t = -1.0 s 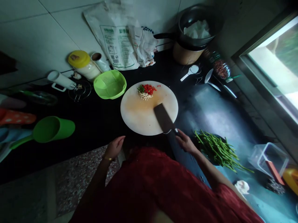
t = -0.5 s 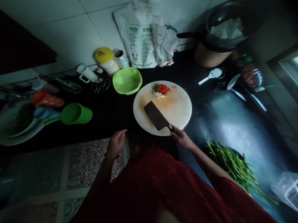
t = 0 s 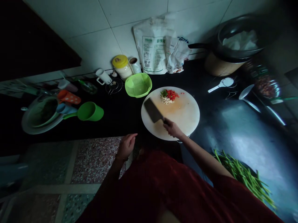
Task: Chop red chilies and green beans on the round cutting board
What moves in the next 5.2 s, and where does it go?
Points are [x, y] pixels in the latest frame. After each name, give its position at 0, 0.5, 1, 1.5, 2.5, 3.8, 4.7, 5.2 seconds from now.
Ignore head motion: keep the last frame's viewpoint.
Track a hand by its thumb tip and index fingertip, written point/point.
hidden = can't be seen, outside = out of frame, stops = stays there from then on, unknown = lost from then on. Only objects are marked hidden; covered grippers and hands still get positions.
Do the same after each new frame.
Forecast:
steel cleaver with black handle: [154, 118] [143, 116] [150, 112] [128, 119] [179, 111] [171, 113] [164, 113] [163, 110]
left hand: [134, 137]/[138, 135] [141, 135]/[139, 124] [110, 119]/[105, 113] [149, 131]/[148, 114] [109, 137]/[110, 140] [156, 104]/[158, 104] [154, 107]/[156, 107] [150, 104]/[153, 103]

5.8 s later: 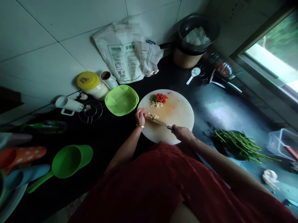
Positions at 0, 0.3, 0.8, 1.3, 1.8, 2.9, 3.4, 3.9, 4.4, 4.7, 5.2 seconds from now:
steel cleaver with black handle: [157, 122] [158, 118] [159, 116] [157, 115] [157, 120] [154, 122] [157, 118] [158, 114] [158, 114] [157, 114] [166, 124]
left hand: [142, 111]/[145, 110] [143, 107]/[145, 107] [143, 106]/[145, 105] [142, 106]/[144, 105] [141, 108]/[142, 108] [138, 111]/[140, 110] [141, 108]/[143, 108] [141, 109]/[142, 108] [142, 105]/[144, 105] [141, 105]/[143, 105] [165, 126]/[165, 116]
right hand: [173, 131]/[173, 129] [173, 127]/[175, 125] [173, 124]/[174, 123] [173, 124]/[174, 123] [171, 128]/[172, 127] [170, 131]/[170, 130] [174, 124]/[174, 123] [178, 117]/[176, 116] [177, 118]/[175, 117] [176, 120]/[174, 119] [183, 126]/[181, 127]

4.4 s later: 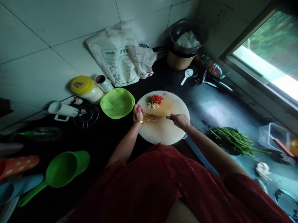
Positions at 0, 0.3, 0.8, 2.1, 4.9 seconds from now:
steel cleaver with black handle: [155, 115] [154, 116] [162, 124] [153, 123] [118, 173]
chopped garlic pieces: [150, 118] [150, 118] hidden [148, 119] [152, 108]
left hand: [139, 108]/[140, 107] [138, 107]/[139, 107] [161, 126]/[161, 117] [153, 122]/[145, 114] unknown
right hand: [173, 119]/[172, 118] [173, 120]/[170, 119] [179, 125]/[178, 127] [154, 143]/[157, 144] [117, 207]/[121, 199]

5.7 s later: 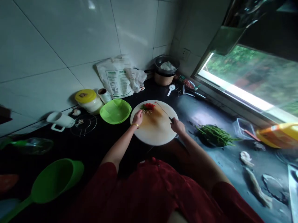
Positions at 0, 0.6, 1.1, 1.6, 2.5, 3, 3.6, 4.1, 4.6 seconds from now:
steel cleaver with black handle: [163, 111] [159, 110] [149, 109] [149, 108] hidden hidden [171, 115] [149, 110] [151, 109]
left hand: [141, 114]/[143, 111] [146, 107]/[147, 106] [138, 103]/[140, 100] [138, 101]/[141, 100] [137, 141]/[139, 128] unknown
right hand: [172, 123]/[172, 122] [170, 118]/[170, 117] [161, 116]/[161, 114] [163, 114]/[164, 112] unknown

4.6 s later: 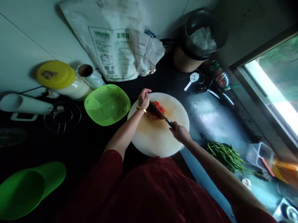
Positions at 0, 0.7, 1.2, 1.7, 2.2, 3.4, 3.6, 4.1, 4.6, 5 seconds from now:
steel cleaver with black handle: [157, 111] [156, 109] [158, 108] [160, 103] [164, 98] [151, 111] [154, 114] [151, 113] [154, 113] [156, 111]
left hand: [145, 91]/[149, 92] [142, 93]/[145, 93] [143, 91]/[147, 90] [145, 85]/[149, 85] [150, 82]/[154, 82] [143, 92]/[146, 91] [141, 92]/[145, 91] [138, 97]/[141, 96] [140, 96]/[142, 96] [140, 94]/[143, 93]
right hand: [171, 129]/[172, 126] [177, 122]/[176, 119] [178, 119]/[176, 117] [180, 115]/[178, 113] [180, 115]/[179, 114] [167, 131]/[167, 127] [167, 133]/[167, 129] [170, 133]/[169, 129] [174, 128]/[172, 126] [177, 123]/[175, 120]

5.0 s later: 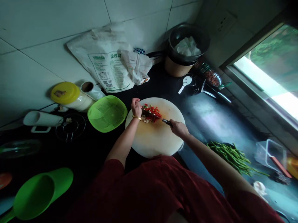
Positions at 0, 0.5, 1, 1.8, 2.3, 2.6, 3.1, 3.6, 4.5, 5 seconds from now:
steel cleaver with black handle: [151, 115] [152, 112] [152, 108] [148, 113] [148, 116] [148, 115] [150, 102] [151, 115] [151, 114] [156, 109]
left hand: [136, 102]/[138, 101] [134, 100]/[137, 98] [135, 101]/[138, 100] [135, 100]/[137, 99] [136, 100]/[138, 100] [135, 102]/[137, 101] [132, 96]/[135, 95] [133, 104]/[135, 103] [138, 96]/[140, 97] [144, 94]/[145, 94]
right hand: [172, 125]/[171, 123] [173, 118]/[171, 116] [175, 113]/[173, 112] [169, 126]/[168, 123] [165, 131]/[166, 129] [169, 127]/[168, 125] [172, 104]/[170, 104] [173, 120]/[171, 117] [168, 127]/[168, 125] [173, 123]/[172, 121]

